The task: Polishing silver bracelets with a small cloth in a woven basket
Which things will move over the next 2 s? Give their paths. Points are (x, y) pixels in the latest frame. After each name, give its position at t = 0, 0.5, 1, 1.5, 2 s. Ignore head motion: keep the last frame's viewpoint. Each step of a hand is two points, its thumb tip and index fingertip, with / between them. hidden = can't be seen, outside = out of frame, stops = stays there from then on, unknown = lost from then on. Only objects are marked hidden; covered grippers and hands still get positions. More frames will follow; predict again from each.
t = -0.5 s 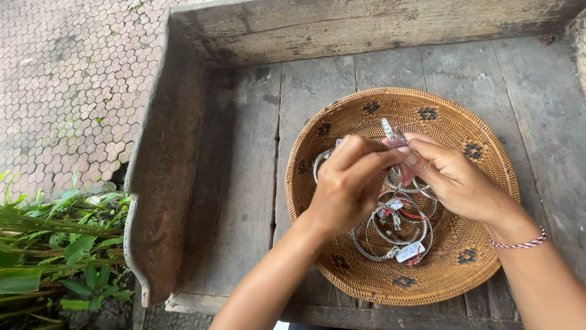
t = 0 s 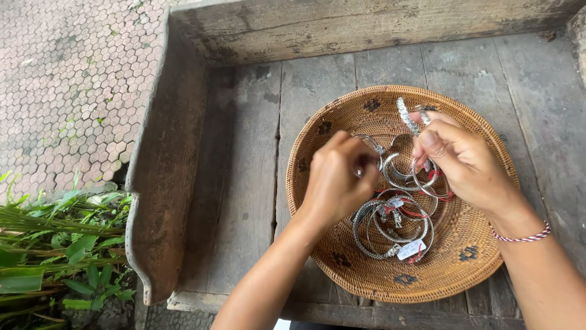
patterned silver cuff bracelet: (414, 124) (400, 142) hidden hidden hidden
twisted silver cuff with ornate ends: (375, 230) (375, 230) (403, 177) (387, 133) (408, 138)
small pinkish polishing cloth: (360, 170) (364, 168) (369, 166) (341, 144) (343, 137)
left hand: (369, 166)/(376, 159) (379, 202)/(371, 195) (384, 174)/(392, 163) (368, 138)/(359, 134) (368, 134)/(366, 127)
right hand: (423, 138)/(416, 163) (407, 157)/(416, 176) (419, 177)/(420, 183) (401, 157)/(400, 133) (443, 143)/(429, 156)

